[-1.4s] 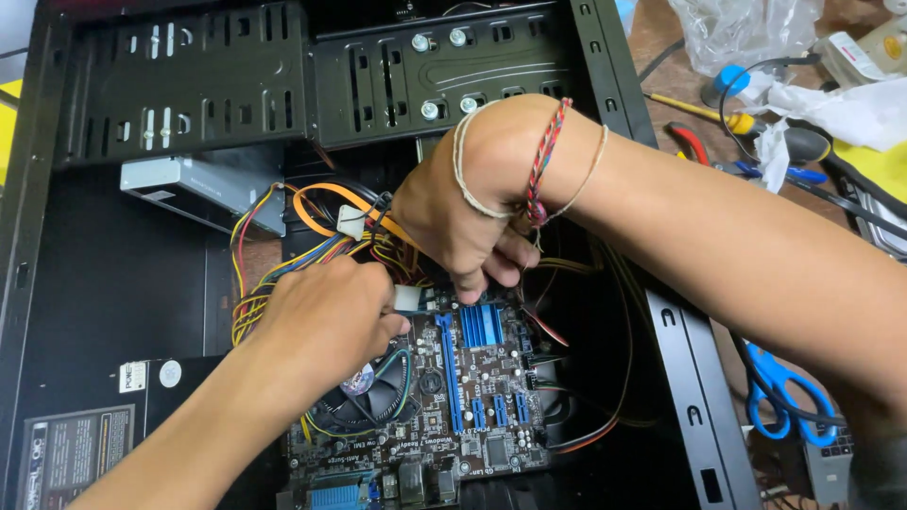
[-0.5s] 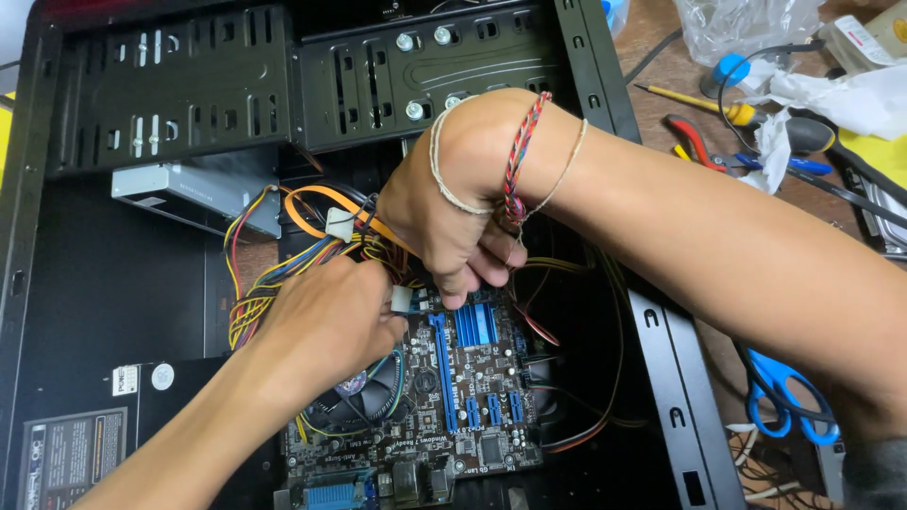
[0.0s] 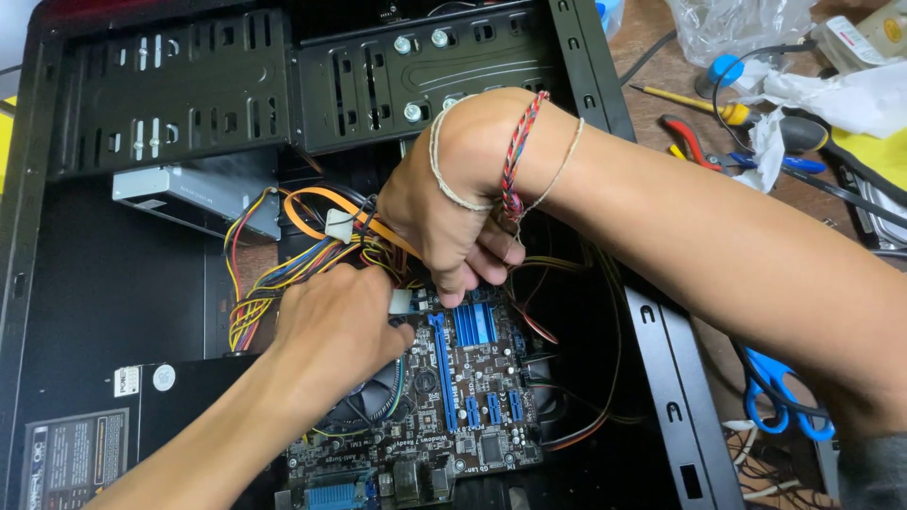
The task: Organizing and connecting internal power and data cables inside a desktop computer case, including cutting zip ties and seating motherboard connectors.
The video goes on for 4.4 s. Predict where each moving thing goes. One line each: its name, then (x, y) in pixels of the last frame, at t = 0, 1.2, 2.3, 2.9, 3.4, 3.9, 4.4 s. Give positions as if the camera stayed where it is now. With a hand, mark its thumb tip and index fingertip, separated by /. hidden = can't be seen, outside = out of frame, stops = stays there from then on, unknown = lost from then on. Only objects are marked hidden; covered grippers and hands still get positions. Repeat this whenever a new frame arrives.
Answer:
multicolored power cable bundle: (295, 266) (314, 252) (301, 261) (299, 262) (300, 264) (297, 263) (313, 253)
left hand: (408, 330)/(372, 311) (393, 328)/(367, 316) (377, 335)/(367, 315) (360, 327)/(349, 348) (371, 326)/(352, 347) (370, 324)/(368, 337) (362, 327)/(324, 345)

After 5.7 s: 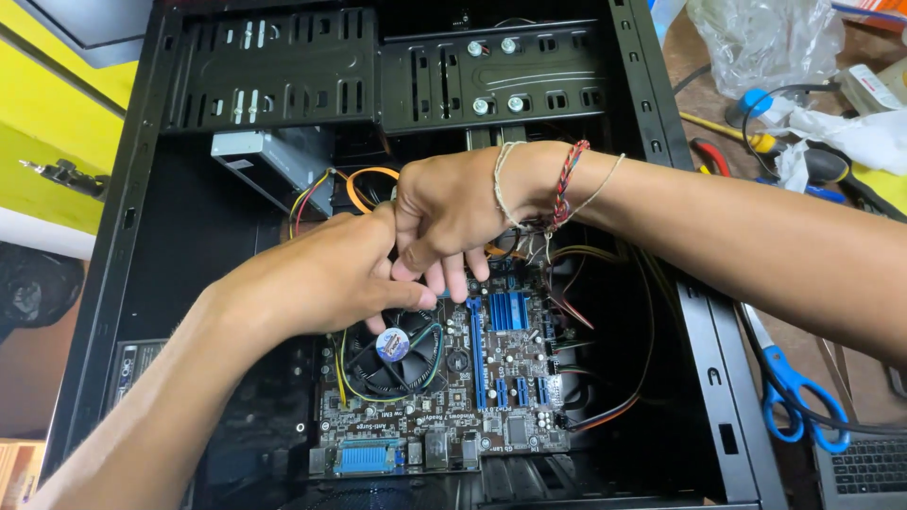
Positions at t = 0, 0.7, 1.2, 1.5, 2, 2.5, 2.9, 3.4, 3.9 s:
multicolored power cable bundle: (323, 221) (368, 231) (374, 229) stops
left hand: (433, 301)/(403, 285) (393, 338)/(380, 317) (392, 341)/(375, 308) (394, 339)/(375, 304) (387, 329)/(377, 322) (388, 333)/(379, 327) (400, 345)/(372, 313) (398, 337)/(369, 315) (395, 335)/(370, 311)
right hand: (403, 274)/(421, 291) (444, 300)/(432, 292) (445, 291)/(426, 278) (439, 296)/(420, 267) (404, 301)/(442, 284) (422, 307)/(455, 295) (422, 304)/(431, 285) (439, 295)/(434, 287) (428, 285)/(435, 290)

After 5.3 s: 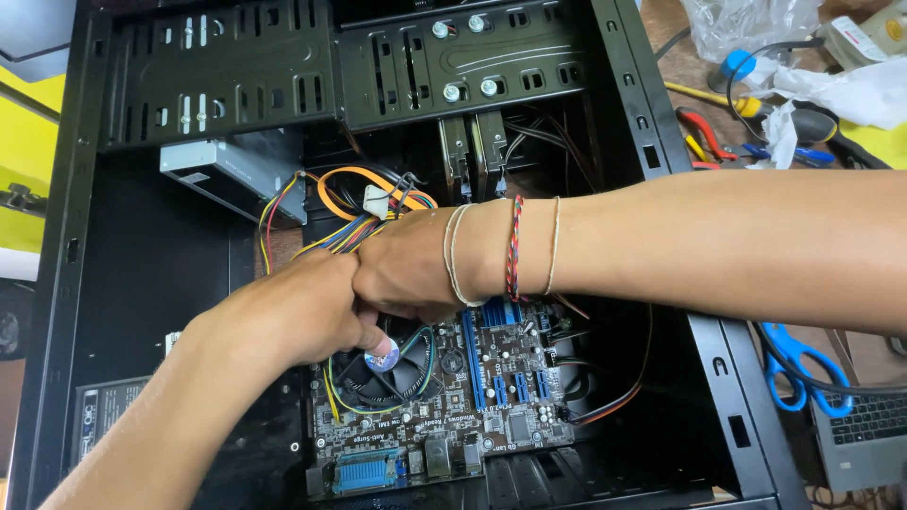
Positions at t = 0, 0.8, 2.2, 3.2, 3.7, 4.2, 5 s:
multicolored power cable bundle: (347, 235) (343, 238) (355, 231) (326, 246) (336, 236) (333, 242) (344, 232)
left hand: (379, 355)/(356, 335) (376, 351)/(361, 348) (424, 307)/(404, 317) (419, 306)/(392, 292) (434, 313)/(392, 313) (427, 308)/(398, 307) (395, 300)/(412, 303)
right hand: (420, 305)/(411, 307) (421, 304)/(422, 298) (520, 271)/(527, 274) (519, 275)/(527, 275) (515, 277)/(526, 271) (514, 276)/(522, 270) (513, 275)/(520, 262)

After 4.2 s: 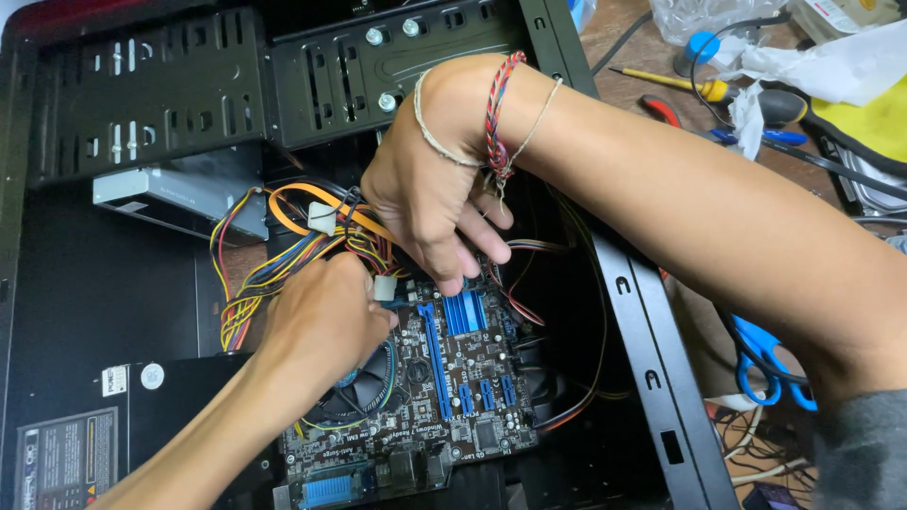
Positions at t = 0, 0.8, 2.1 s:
left hand: (388, 320)/(359, 321) (351, 315)/(371, 317) (366, 326)/(348, 344)

